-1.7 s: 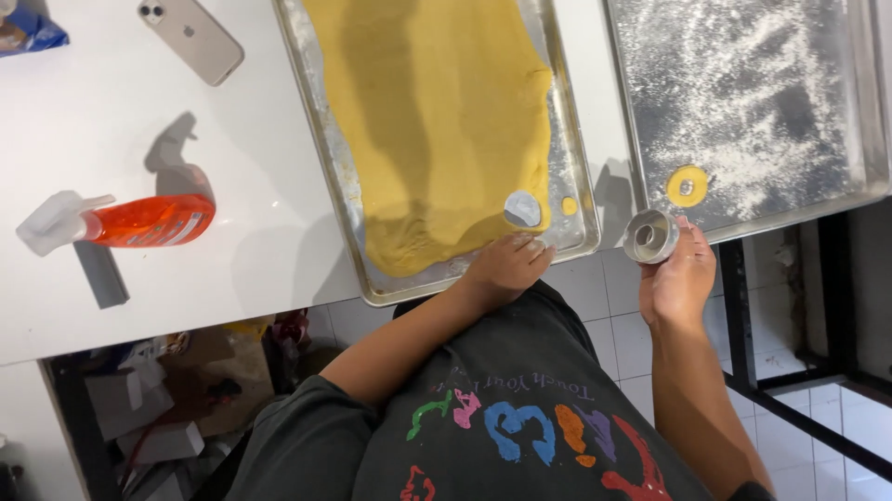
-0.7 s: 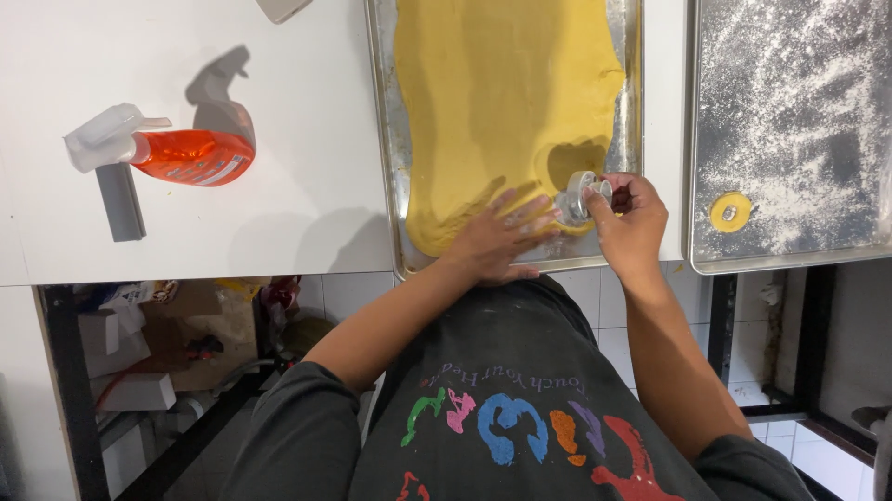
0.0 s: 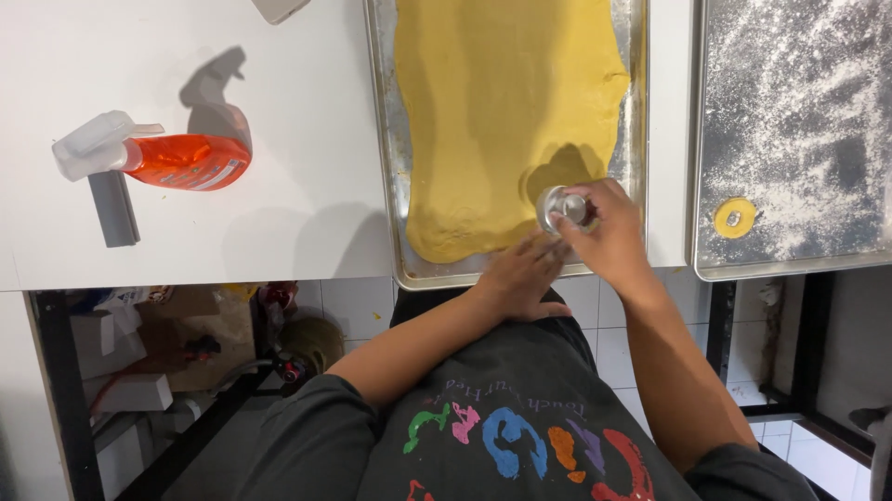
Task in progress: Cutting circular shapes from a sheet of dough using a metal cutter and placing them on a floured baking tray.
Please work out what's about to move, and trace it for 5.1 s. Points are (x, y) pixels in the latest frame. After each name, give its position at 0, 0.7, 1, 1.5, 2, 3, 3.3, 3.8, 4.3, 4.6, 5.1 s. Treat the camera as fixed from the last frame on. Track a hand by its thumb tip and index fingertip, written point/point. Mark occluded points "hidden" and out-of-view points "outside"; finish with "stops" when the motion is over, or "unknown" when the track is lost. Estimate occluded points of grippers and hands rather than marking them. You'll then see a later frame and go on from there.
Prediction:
round metal dough cutter: (563, 210) (526, 214) (526, 216) (526, 216) (519, 217) (519, 220) (518, 219) (516, 222) (566, 215) (579, 224) (607, 210)
left hand: (571, 316)/(567, 253) (452, 250)/(446, 242) (379, 293)/(369, 273) (347, 283)/(342, 274) (400, 227)/(373, 202) (396, 227)/(372, 202) (396, 229)/(370, 203) (400, 231)/(375, 204) (508, 227)/(514, 207) (518, 214)/(541, 190) (527, 220)/(521, 209)
right hand: (556, 215)/(568, 191) (518, 228)/(520, 202) (626, 296)/(640, 284) (592, 287)/(619, 295) (512, 223)/(526, 215) (511, 216)/(527, 212) (510, 218)/(526, 218) (509, 223)/(528, 224) (582, 202)/(577, 206) (602, 209)/(590, 204) (620, 208)/(627, 205)

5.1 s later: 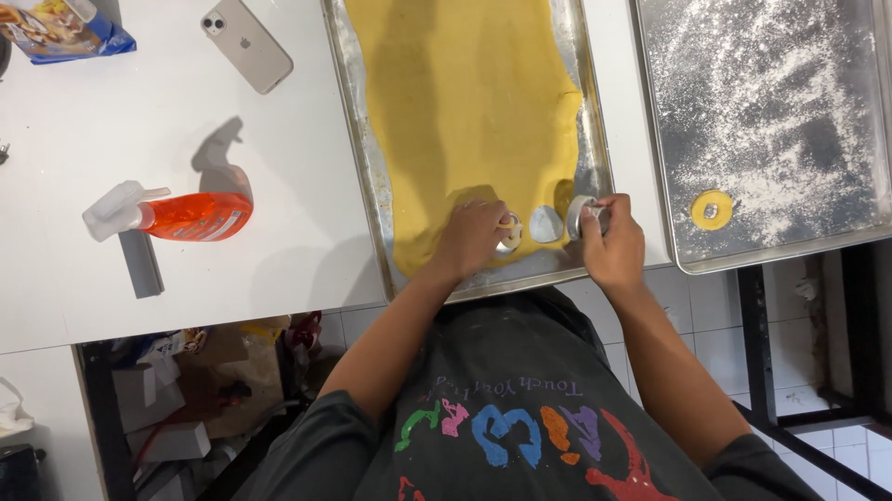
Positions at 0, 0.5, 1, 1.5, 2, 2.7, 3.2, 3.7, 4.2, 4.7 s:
round metal dough cutter: (584, 217) (582, 198) (582, 198) (582, 198) (582, 198) (582, 198) (582, 198) (582, 198) (582, 198) (592, 197)
yellow dough ring: (507, 232) (511, 233) (604, 247) (802, 206) (795, 189) (777, 197) (769, 198) stops
left hand: (508, 234)/(501, 225) (510, 224)/(505, 204) (612, 249)/(600, 230) (791, 202)/(782, 194) (764, 195)/(764, 190) (763, 198)/(761, 188) (754, 183)/(759, 178) (749, 186)/(765, 177) (634, 225)/(645, 207) (548, 258)/(529, 220)
right hand: (590, 213)/(598, 209) (535, 233)/(525, 200) (619, 241)/(615, 228) (827, 205)/(827, 194) (837, 212)/(825, 206) (809, 201)/(806, 185) (832, 201)/(823, 183) (825, 205)/(816, 179) (714, 207)/(716, 176) (590, 206)/(596, 178)

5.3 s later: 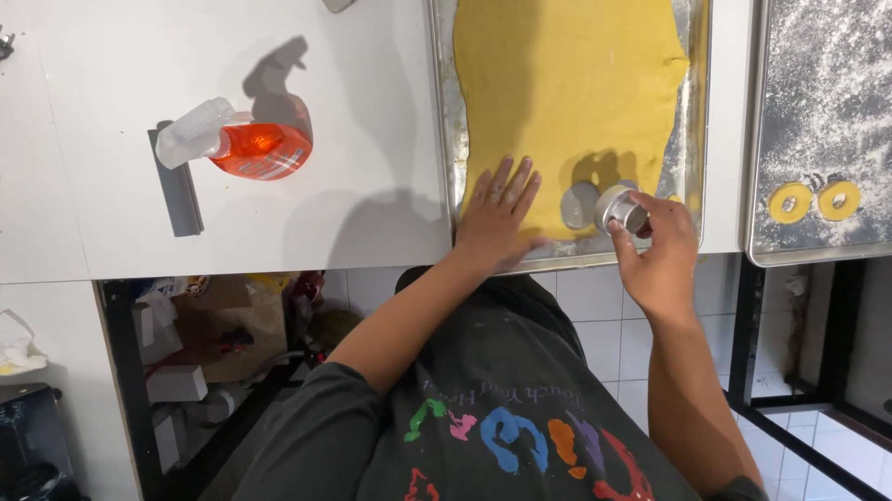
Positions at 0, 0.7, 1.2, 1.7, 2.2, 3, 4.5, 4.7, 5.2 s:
round metal dough cutter: (622, 210) (604, 220) (607, 228) (534, 208) (523, 207) (520, 213) (516, 211) (516, 213) (591, 216)
left hand: (548, 238)/(538, 177) (495, 230)/(500, 227) (513, 260)/(526, 204) (496, 252)/(495, 205) (444, 245)/(435, 215) (392, 251)/(380, 224) (374, 255)/(361, 233) (382, 255)/(370, 230) (482, 222)/(493, 208)
right hand: (619, 223)/(636, 194) (601, 230)/(618, 203) (602, 238)/(621, 212) (533, 229)/(535, 192) (508, 225)/(522, 191) (517, 211)/(525, 206) (509, 213)/(526, 209) (508, 214)/(525, 210) (613, 205)/(609, 207)

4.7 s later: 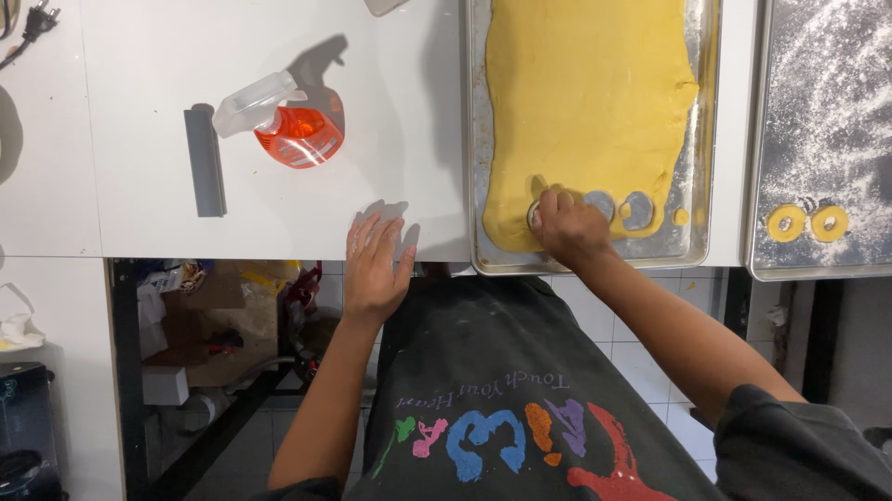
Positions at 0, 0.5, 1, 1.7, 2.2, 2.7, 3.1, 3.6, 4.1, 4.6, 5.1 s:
round metal dough cutter: (542, 216) (615, 223) (656, 257) (681, 220) (664, 250) (634, 248) (615, 228) (645, 242) (670, 259) (728, 274) outside
yellow dough ring: hidden (550, 219) (550, 219) (549, 220) (573, 220) (561, 233) (582, 211) (607, 221) (634, 239) (691, 253) outside
left hand: (414, 247)/(403, 223) (510, 223)/(521, 209) (544, 210)/(552, 208) (547, 218)/(548, 212) (580, 219)/(581, 219) (567, 204)/(574, 208) (588, 188)/(585, 183) (612, 247)/(604, 214) (633, 247)/(622, 230) (653, 223)/(657, 216) (733, 234)/(752, 225)
right hand: (538, 214)/(553, 212) (638, 211)/(633, 213) (676, 255)/(673, 253) (689, 221)/(700, 212) (690, 230)/(656, 226) (660, 222)/(620, 234) (633, 203)/(601, 213) (668, 215)/(627, 223) (695, 241)/(647, 234) (754, 252)/(706, 245) outside

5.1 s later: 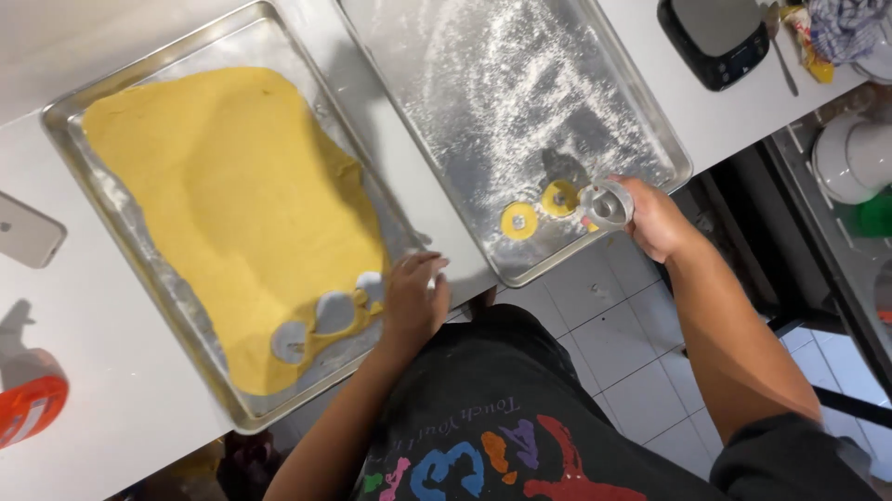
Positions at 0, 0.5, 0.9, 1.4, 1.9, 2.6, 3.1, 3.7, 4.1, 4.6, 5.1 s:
round metal dough cutter: (608, 206) (650, 158) (634, 172) (657, 162) (671, 150) (660, 164) (696, 149) (522, 174) (359, 288) (404, 297) (373, 273)
yellow dough ring: (590, 223) (615, 173) (621, 155) (627, 157) (628, 159) (612, 173) stops
left hand: (440, 278)/(448, 263) (605, 169)/(605, 162) (600, 170)/(600, 163) (608, 167)/(607, 153) (609, 169)/(603, 152) (595, 162)/(598, 154) (554, 135)/(552, 132) (239, 376)/(229, 365) (260, 336)/(199, 321) (267, 264)/(220, 231) (213, 253)/(159, 221)
right hand: (608, 181)/(600, 203) (656, 130)/(636, 148) (635, 147)/(624, 160) (665, 139)/(666, 155) (677, 119)/(653, 136) (671, 141)/(647, 153) (718, 131)/(702, 146) (538, 167)/(534, 158) (363, 285)/(362, 276) (415, 296)/(412, 293) (378, 268)/(377, 259)

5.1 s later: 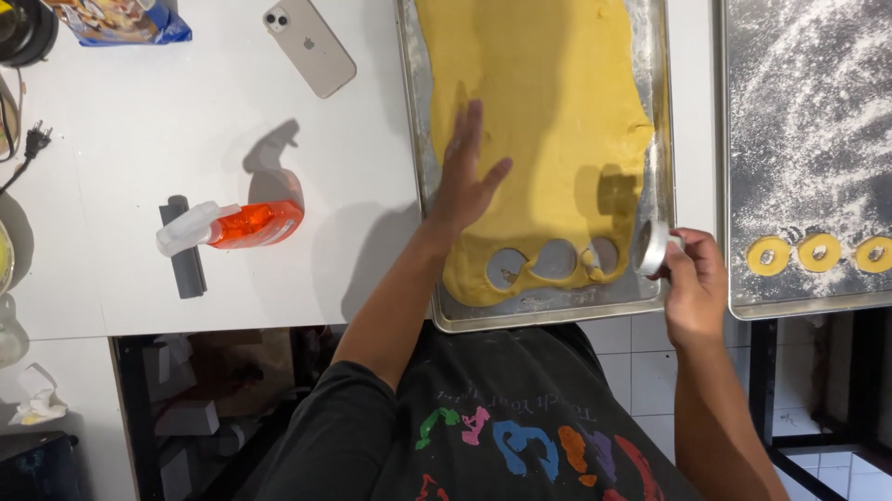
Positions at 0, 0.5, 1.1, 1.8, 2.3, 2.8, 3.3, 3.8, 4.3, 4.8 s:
round metal dough cutter: (652, 248) (494, 215) (516, 202) (516, 202) (501, 203) (436, 256) stops
left hand: (511, 158)/(479, 103) (454, 200)/(442, 173) (387, 265)/(388, 262) (554, 217)/(506, 173) (504, 206)/(481, 189) (437, 267)/(419, 250) (446, 266)/(425, 248) (432, 260)/(417, 246) stops
right hand: (672, 248)/(670, 238) (492, 230)/(495, 199) (538, 211)/(560, 165) (769, 14)/outside (803, 11)/outside (512, 123)/(501, 50) (468, 141)/(434, 75) (872, 87)/outside (840, 46)/(827, 36) (431, 39)/outside

